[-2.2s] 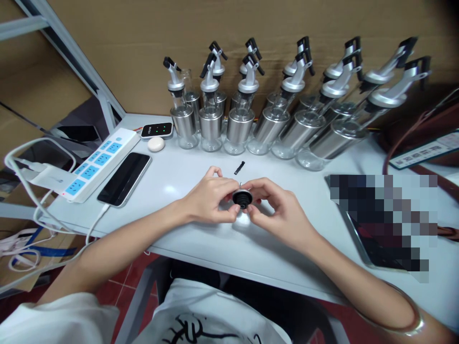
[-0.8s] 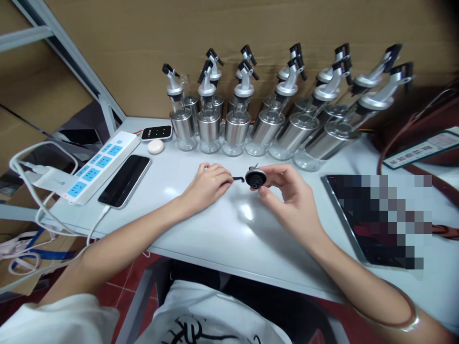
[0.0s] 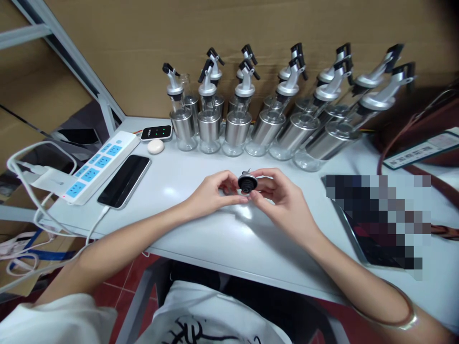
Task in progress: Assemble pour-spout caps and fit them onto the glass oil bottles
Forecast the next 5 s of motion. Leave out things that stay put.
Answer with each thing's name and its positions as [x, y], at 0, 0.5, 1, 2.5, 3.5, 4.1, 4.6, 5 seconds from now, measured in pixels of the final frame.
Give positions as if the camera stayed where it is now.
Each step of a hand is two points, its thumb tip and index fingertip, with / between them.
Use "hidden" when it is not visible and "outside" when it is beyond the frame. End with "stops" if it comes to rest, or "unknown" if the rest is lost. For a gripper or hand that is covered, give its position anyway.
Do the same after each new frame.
silver and black pour-spout cap: [247, 182] [244, 185] [243, 186] [239, 185] [242, 198] [247, 198] stops
small black spout lever: hidden hidden hidden hidden [254, 196] [261, 190] [259, 191] [255, 195]
left hand: [248, 202]/[240, 189] [247, 198]/[241, 186] [246, 198]/[241, 187] [240, 200]/[232, 188] [234, 209]/[240, 201] [237, 205]/[257, 199] [236, 209]/[256, 199] [237, 213]/[253, 206]
right hand: [250, 193]/[251, 179] [247, 196]/[248, 182] [246, 196]/[246, 182] [245, 195]/[246, 186] [251, 186]/[247, 182] [259, 179]/[257, 177] [256, 178]/[249, 180] [251, 185]/[247, 183]

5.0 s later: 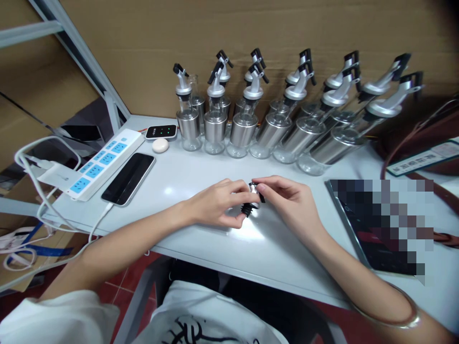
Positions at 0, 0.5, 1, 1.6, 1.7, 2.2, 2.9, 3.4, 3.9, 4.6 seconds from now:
silver and black pour-spout cap: [250, 202] [250, 203] [251, 203] [250, 204] [249, 205] [243, 222] [248, 196] [250, 193] [237, 189] [241, 193]
left hand: [241, 214]/[258, 207] [241, 212]/[256, 207] [242, 213]/[256, 207] [243, 215]/[255, 209] [242, 216]/[254, 209] [241, 228]/[244, 222] [239, 206]/[255, 201] [242, 210]/[256, 192] [235, 198]/[249, 172] [235, 200]/[260, 174]
right hand: [257, 186]/[252, 184] [255, 188]/[252, 189] [255, 189]/[252, 191] [254, 188]/[251, 193] [252, 190]/[248, 193] [250, 203]/[243, 209] [256, 187]/[250, 187] [260, 183]/[256, 182] [260, 182]/[260, 180] [259, 188]/[254, 182]

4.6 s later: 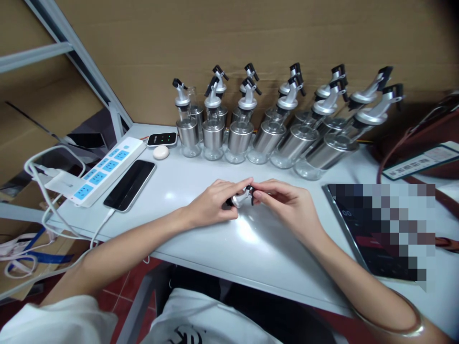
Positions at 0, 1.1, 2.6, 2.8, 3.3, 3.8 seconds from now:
silver and black pour-spout cap: [238, 199] [238, 210] [253, 186] [253, 186] [259, 179] [269, 169]
small black spout lever: [252, 196] [250, 206] [263, 174] [263, 174] [270, 171] [285, 163]
glass oil bottle with steel sleeve: [196, 117] [196, 117] [195, 117] [195, 116] [128, 74] [226, 185]
left hand: [233, 205]/[256, 179] [233, 219]/[251, 196] [169, 66]/[194, 103] [171, 67]/[196, 104] [124, 22]/outside [235, 175]/[260, 158]
right hand: [255, 194]/[250, 187] [248, 210]/[236, 206] [274, 178]/[266, 187] [273, 178]/[265, 186] [276, 175]/[265, 171] [289, 168]/[279, 158]

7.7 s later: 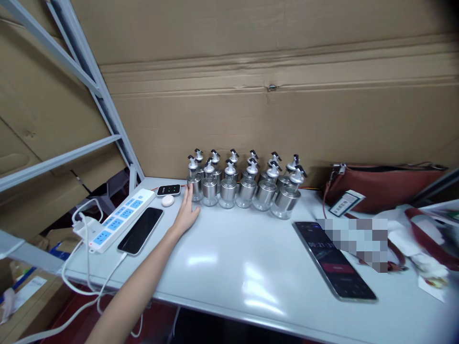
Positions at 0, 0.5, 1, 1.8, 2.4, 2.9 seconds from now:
left hand: [197, 206]/[191, 183] [219, 179]/[217, 161] [237, 170]/[232, 150] [225, 185]/[232, 156] [233, 181]/[231, 153] [235, 174]/[234, 150]

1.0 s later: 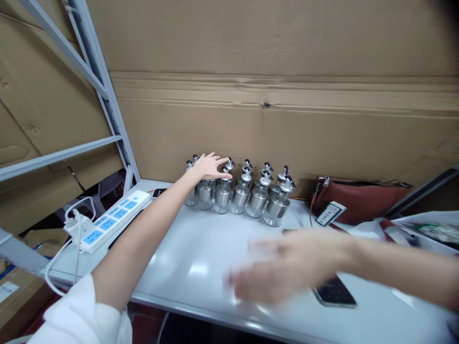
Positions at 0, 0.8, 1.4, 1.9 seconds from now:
left hand: [233, 176]/[229, 158] [220, 190]/[228, 164] [228, 187]/[228, 161] [231, 180]/[231, 158]
right hand: [259, 234]/[239, 223] [278, 192]/[267, 162] [263, 186]/[265, 160] [258, 190]/[255, 158]

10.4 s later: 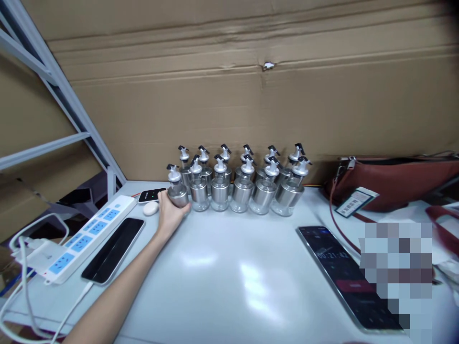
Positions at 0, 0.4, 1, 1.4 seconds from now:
glass oil bottle with steel sleeve: [179, 197] [210, 222] [212, 229] [176, 198]
silver and black pour-spout cap: [174, 174] [240, 228] [242, 242] [304, 235]
left hand: [188, 202]/[175, 192] [205, 225]/[209, 210] [212, 229]/[215, 216] [191, 207]/[178, 195]

